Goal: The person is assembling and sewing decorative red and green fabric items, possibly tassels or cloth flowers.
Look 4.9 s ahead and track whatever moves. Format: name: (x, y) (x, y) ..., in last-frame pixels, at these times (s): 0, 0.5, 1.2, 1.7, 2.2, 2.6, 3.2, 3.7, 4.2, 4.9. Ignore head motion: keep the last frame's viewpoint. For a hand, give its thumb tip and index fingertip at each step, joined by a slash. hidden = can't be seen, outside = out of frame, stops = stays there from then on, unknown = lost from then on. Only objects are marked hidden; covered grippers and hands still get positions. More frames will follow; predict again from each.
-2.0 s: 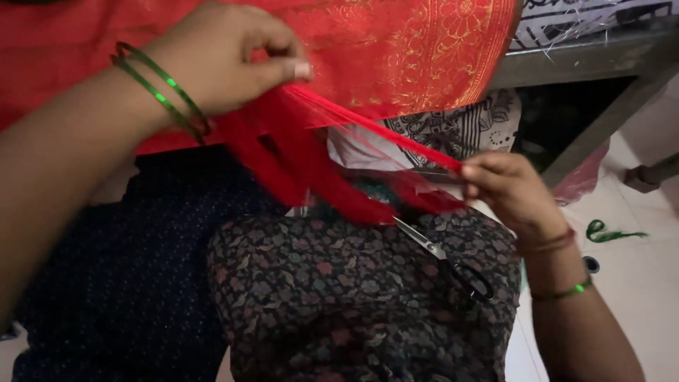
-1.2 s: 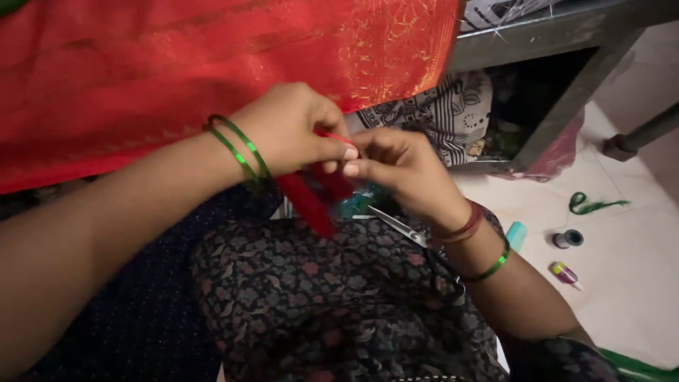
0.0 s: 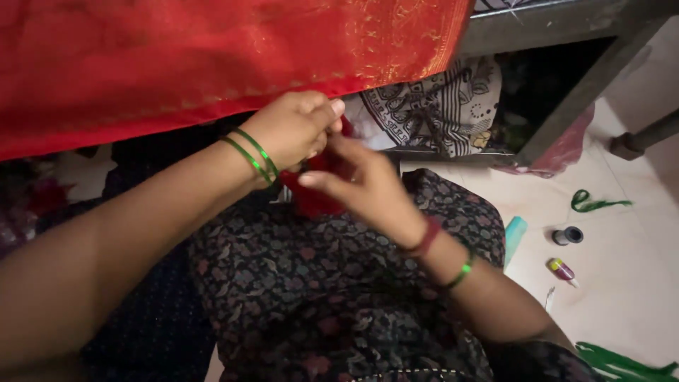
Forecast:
thick red thread bundle: (318, 175) (215, 241) (159, 333) (264, 293) (264, 277) (286, 253) (253, 262) stops
thin red thread strand: hidden hidden hidden hidden hidden hidden (418, 235) (415, 233) (361, 231) (391, 211)
left hand: (335, 103)/(332, 131) (122, 200)/(127, 220) outside unknown
right hand: (315, 176)/(315, 146) (318, 238)/(318, 236) (279, 265)/(281, 264) (338, 247)/(338, 248) (336, 228)/(323, 215) (332, 198)/(317, 178) (489, 250)/(483, 259) (445, 251)/(447, 256) (430, 263)/(427, 270) (429, 278)/(427, 262)

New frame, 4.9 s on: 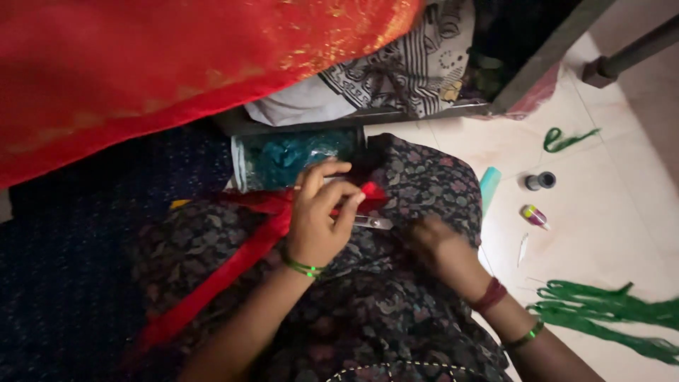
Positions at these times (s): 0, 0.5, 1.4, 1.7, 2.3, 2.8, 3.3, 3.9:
thin red thread strand: (369, 195) (335, 174) (325, 183) (322, 180) (339, 180) (370, 189) (383, 206) (365, 201)
black-handled scissors: (380, 223) (413, 233) (373, 230) (378, 225) (385, 207) stops
left hand: (360, 195)/(354, 192) (328, 171)/(329, 172) (321, 174)/(323, 177) (321, 175)/(323, 177) (339, 178)/(339, 180) (366, 191)/(367, 188) (382, 217)/(378, 206) (372, 203)/(371, 197)
right hand: (416, 247)/(412, 231) (465, 281)/(453, 247) (388, 292)/(394, 275) (383, 287)/(398, 269) (534, 197)/(535, 195) (404, 194)/(403, 170) (391, 210)/(391, 208) (512, 221)/(527, 221)

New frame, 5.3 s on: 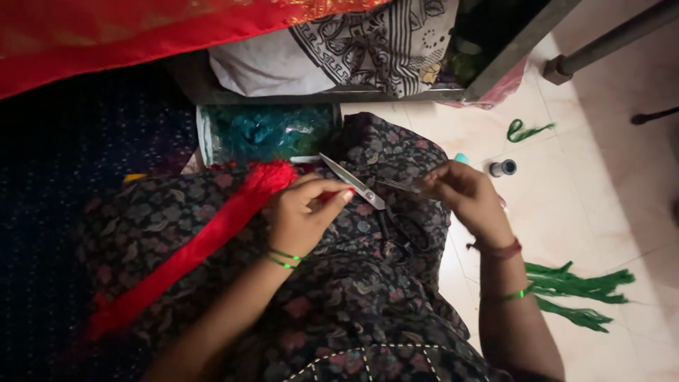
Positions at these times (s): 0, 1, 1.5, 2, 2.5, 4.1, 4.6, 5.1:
thin red thread strand: (339, 194) (366, 209) (367, 209) (366, 214) (364, 206) (506, 107) (609, 220) hidden
bunch of sewing needles: (400, 186) (424, 189) stops
left hand: (346, 193)/(344, 186) (359, 211)/(362, 207) (365, 215)/(367, 209) (370, 223)/(369, 220) (366, 217)/(367, 212) (416, 84)/(465, 101) (434, 229)/(423, 231) (333, 162)/(336, 156)
right hand: (436, 186)/(430, 178) (375, 225)/(374, 216) (376, 226)/(376, 219) (378, 215)/(379, 206) (388, 200)/(382, 173) (468, 149)/(479, 138) outside unknown

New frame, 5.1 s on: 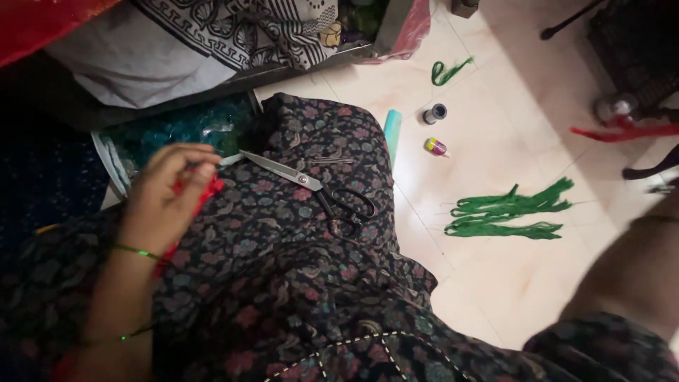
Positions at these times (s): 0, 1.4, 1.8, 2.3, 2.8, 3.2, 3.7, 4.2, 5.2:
thick red thread bundle: (170, 253) (94, 278) outside outside outside outside outside hidden outside
left hand: (209, 168)/(213, 161) (135, 308)/(127, 273) outside/(8, 244) outside outside outside outside (45, 105)/(43, 118) outside/(29, 94)

